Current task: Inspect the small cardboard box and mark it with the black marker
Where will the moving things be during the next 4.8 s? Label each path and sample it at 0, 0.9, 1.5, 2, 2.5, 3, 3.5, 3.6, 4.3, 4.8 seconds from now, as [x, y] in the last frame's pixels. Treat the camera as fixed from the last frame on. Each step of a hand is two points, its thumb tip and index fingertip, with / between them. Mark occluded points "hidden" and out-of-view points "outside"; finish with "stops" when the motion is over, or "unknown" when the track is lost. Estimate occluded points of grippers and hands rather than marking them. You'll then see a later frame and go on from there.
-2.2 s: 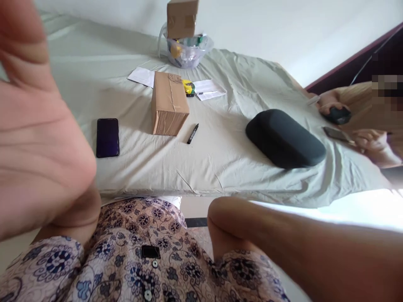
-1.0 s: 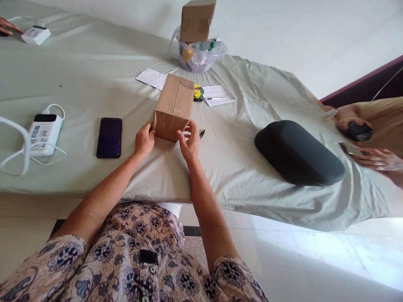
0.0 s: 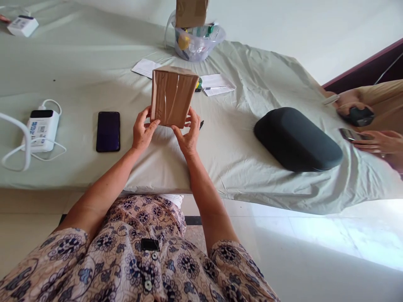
small taped cardboard box: [173, 96] [178, 101] [174, 100] [181, 107] [177, 113] [163, 103] [168, 99] [168, 99] [167, 106] [161, 105]
left hand: [158, 121]/[152, 108] [157, 123]/[155, 108] [172, 134]/[149, 105] [166, 136]/[154, 105] [151, 123]/[144, 97] [132, 109]/[134, 99] [162, 125]/[140, 100] [163, 126]/[139, 101] [146, 114]/[139, 104] [140, 108]/[135, 104]
right hand: [172, 127]/[188, 106] [191, 122]/[206, 102] [171, 128]/[173, 119] [202, 120]/[201, 110] [213, 116]/[205, 115] [186, 122]/[199, 105] [170, 125]/[204, 105] [169, 124]/[203, 106] [198, 117]/[198, 115] [190, 118]/[186, 119]

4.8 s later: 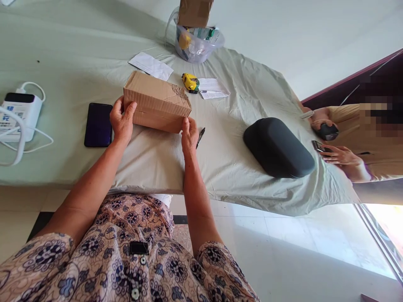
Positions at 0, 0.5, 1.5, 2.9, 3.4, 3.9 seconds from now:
small taped cardboard box: [157, 102] [163, 95] [165, 97] [168, 101] [159, 95] [162, 83]
left hand: [135, 103]/[130, 98] [135, 104]/[133, 98] [148, 116]/[132, 101] [145, 114]/[147, 114] [150, 113]/[135, 96] [141, 106]/[130, 84]
right hand: [186, 118]/[181, 119] [191, 118]/[189, 114] [184, 120]/[190, 115] [200, 120]/[198, 123] [191, 119]/[188, 123] [176, 121]/[178, 123]

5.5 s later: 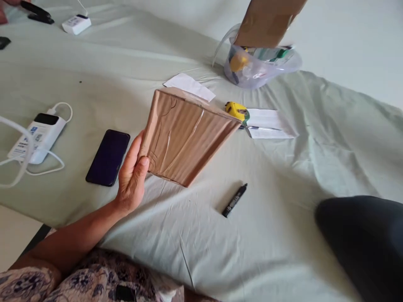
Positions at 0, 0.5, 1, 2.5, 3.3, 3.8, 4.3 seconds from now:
small taped cardboard box: [186, 136] [194, 134] [187, 143] [187, 145] [187, 148] stops
black marker: [235, 200] [235, 200] [235, 200] [235, 200] [229, 195] [225, 192] [235, 222]
left hand: [143, 166]/[138, 134] [152, 166]/[152, 137] [150, 167]/[155, 140] [161, 163]/[167, 141] [170, 167]/[157, 130] [170, 165]/[161, 136] [170, 165]/[162, 139]

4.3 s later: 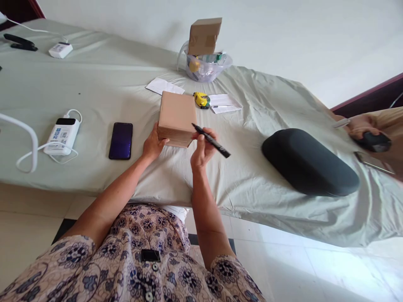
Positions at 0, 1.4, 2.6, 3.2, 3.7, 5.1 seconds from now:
black marker: [211, 140] [169, 146] [174, 126] [209, 128] [204, 137] [203, 137]
smartphone with dark purple screen: [121, 141] [121, 141] [121, 141] [121, 141] [121, 141] [134, 147]
left hand: [168, 140]/[158, 123] [164, 137]/[160, 126] [165, 139]/[162, 126] [167, 141]/[159, 125] [151, 140]/[151, 120] [126, 140]/[128, 141]
right hand: [200, 136]/[199, 129] [162, 143]/[160, 138] [165, 124]/[164, 124] [204, 122]/[202, 117] [193, 139]/[203, 132] [221, 128]/[215, 129]

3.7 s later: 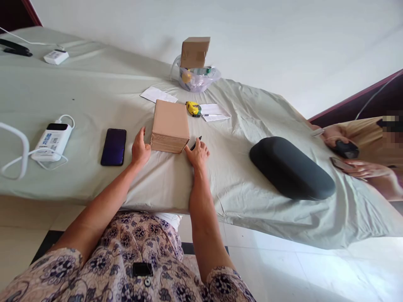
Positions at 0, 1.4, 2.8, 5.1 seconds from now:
smartphone with dark purple screen: [114, 147] [127, 153] [159, 151] [104, 146]
left hand: [144, 146]/[145, 127] [119, 146]/[121, 147] [146, 149]/[143, 150] unknown
right hand: [185, 145]/[195, 139] [211, 135]/[205, 136] [157, 183]/[160, 184] [197, 151]/[189, 148]

